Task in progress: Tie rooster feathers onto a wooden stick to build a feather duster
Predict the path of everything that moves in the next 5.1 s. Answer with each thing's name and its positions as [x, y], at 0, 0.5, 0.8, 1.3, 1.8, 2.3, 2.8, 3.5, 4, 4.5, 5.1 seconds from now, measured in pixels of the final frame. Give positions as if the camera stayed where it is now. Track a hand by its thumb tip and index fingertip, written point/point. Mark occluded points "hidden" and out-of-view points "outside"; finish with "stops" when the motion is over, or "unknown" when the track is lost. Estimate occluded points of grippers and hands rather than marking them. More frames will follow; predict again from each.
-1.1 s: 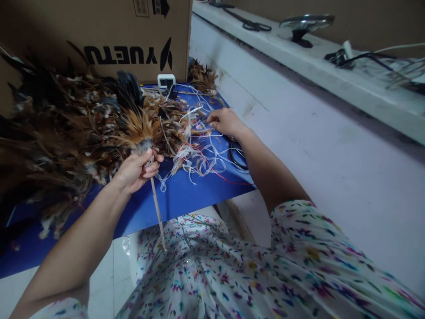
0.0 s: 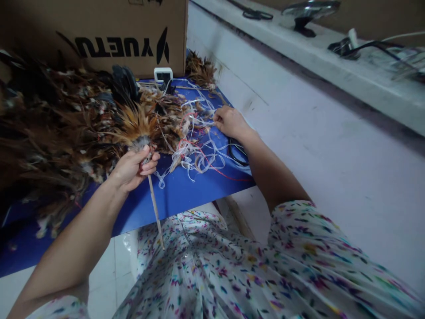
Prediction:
tangle of white and red strings: [196, 146] [195, 149] [196, 147] [195, 153] [196, 147] [202, 141] [199, 151] [201, 141] [203, 134] [201, 144] [200, 149]
right hand: [217, 122]/[213, 123] [202, 134]/[200, 137] [212, 124]/[208, 125] [195, 143]/[187, 140] [205, 125]/[204, 126] [222, 107]/[221, 111] [201, 141]/[192, 136] [205, 106]/[202, 111] [216, 80]/[218, 87] [214, 132]/[214, 134] [203, 127]/[197, 128]

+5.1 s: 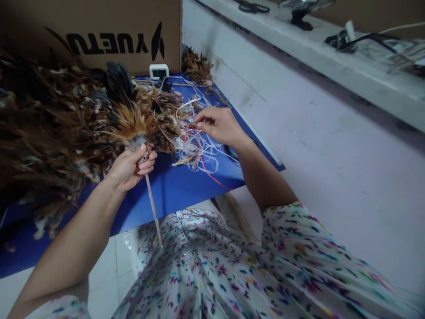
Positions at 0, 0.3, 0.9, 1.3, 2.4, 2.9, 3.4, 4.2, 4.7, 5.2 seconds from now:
feather duster on wooden stick: [137, 140] [138, 140] [138, 140] [137, 141] [143, 140] [159, 138] [156, 137] [152, 136] stops
white string piece: hidden hidden hidden [188, 124] [171, 139] [171, 142] [171, 142] [175, 138] [170, 144] [174, 135]
left hand: [150, 145]/[151, 150] [151, 143]/[151, 150] [148, 147]/[150, 151] [150, 147]/[150, 152] [157, 140]/[156, 148] [174, 137]/[171, 147] [171, 136]/[166, 149] [166, 136]/[158, 151] [165, 137]/[161, 151] [164, 136]/[156, 151]
right hand: [200, 125]/[194, 126] [193, 129]/[180, 131] [183, 128]/[190, 135] [187, 121]/[191, 126] [175, 142]/[176, 144] [173, 144]/[173, 148] [170, 138]/[176, 142] [177, 127]/[180, 124] [168, 144]/[168, 145] [174, 132]/[178, 133]

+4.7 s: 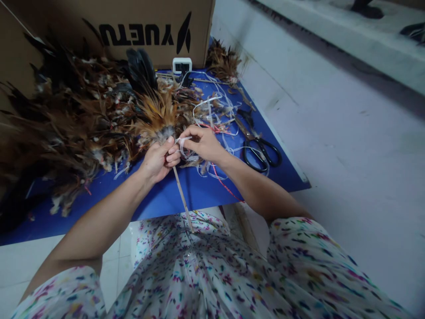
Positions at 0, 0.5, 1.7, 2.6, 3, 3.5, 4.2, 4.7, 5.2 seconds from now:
white string piece: [182, 142] [187, 132] [198, 128] [208, 132] [222, 130] hidden hidden hidden hidden
white string piece: hidden hidden hidden hidden hidden [215, 111] [231, 97] [245, 79] [205, 133]
left hand: [178, 134]/[172, 148] [177, 133]/[167, 147] [176, 133]/[166, 146] [174, 135]/[170, 145] [169, 135]/[168, 144] [175, 131]/[164, 146] stops
right hand: [180, 141]/[180, 142] [188, 129]/[192, 130] [201, 117]/[206, 114] [225, 126]/[220, 129] [238, 123]/[234, 125] [215, 115]/[214, 114] [231, 89]/[235, 90] [239, 84]/[247, 71] [207, 133]/[201, 116]

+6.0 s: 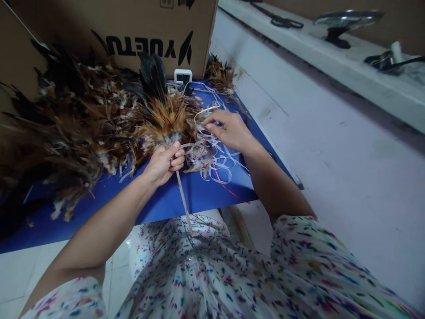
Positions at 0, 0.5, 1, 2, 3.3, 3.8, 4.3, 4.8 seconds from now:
feather duster on wooden stick: [172, 137] [174, 138] [174, 140] [179, 132] [191, 161] [191, 163] [183, 148] [180, 141]
white string piece: [193, 144] [188, 144] [180, 144] [150, 136] hidden hidden [199, 169] [188, 149]
left hand: [186, 138]/[175, 151] [188, 140]/[179, 152] [191, 144]/[178, 156] [195, 156]/[181, 162] [198, 167]/[186, 184] [199, 170]/[187, 187] [192, 157]/[185, 166] [189, 145]/[181, 159]
right hand: [206, 127]/[202, 129] [191, 141]/[192, 146] [181, 136]/[182, 142] [159, 145]/[163, 152] unknown

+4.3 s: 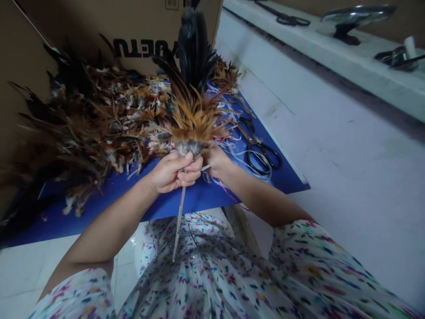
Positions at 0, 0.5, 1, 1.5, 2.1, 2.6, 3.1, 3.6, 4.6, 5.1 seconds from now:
feather duster on wooden stick: [189, 146] [186, 141] [186, 141] [183, 142] [177, 148] [176, 150] stops
white string piece: [205, 167] [193, 148] [191, 149] [187, 149] [178, 158] [179, 161] stops
left hand: [198, 155]/[191, 164] [195, 144]/[187, 158] [197, 146]/[187, 155] [193, 148]/[188, 153] [176, 158]/[183, 161] [182, 157]/[180, 165] [179, 160]/[169, 172] [178, 163]/[175, 164] [182, 167]/[177, 166] [181, 167]/[175, 166]
right hand: [188, 145]/[193, 152] [194, 143]/[197, 149] [196, 146]/[194, 153] [192, 146]/[188, 150] [181, 151]/[180, 156] [181, 153]/[181, 157] stops

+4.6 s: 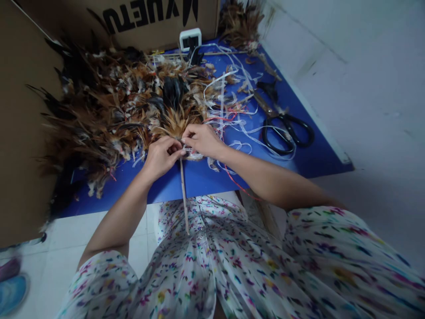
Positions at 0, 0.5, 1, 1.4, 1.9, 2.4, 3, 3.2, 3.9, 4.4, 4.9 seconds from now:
white string piece: [183, 147] [183, 146] [182, 147] [181, 148] [181, 148] [177, 145] [176, 148] stops
left hand: [185, 151]/[181, 151] [184, 151]/[179, 151] [181, 149]/[179, 151] [180, 149]/[180, 151] [180, 150]/[180, 151] [178, 145]/[171, 146] [178, 151]/[177, 151] [177, 150]/[177, 151] [178, 150]/[175, 152] [180, 151]/[169, 151] [174, 152]/[174, 154]
right hand: [184, 140]/[184, 142] [184, 139]/[187, 140] [186, 145]/[185, 148] [186, 145]/[184, 147] [182, 144]/[182, 147] [180, 147]/[179, 148] [176, 149]/[178, 150] [177, 155]/[178, 149] [178, 144]/[180, 148] [178, 153]/[180, 155] [183, 148]/[176, 149]

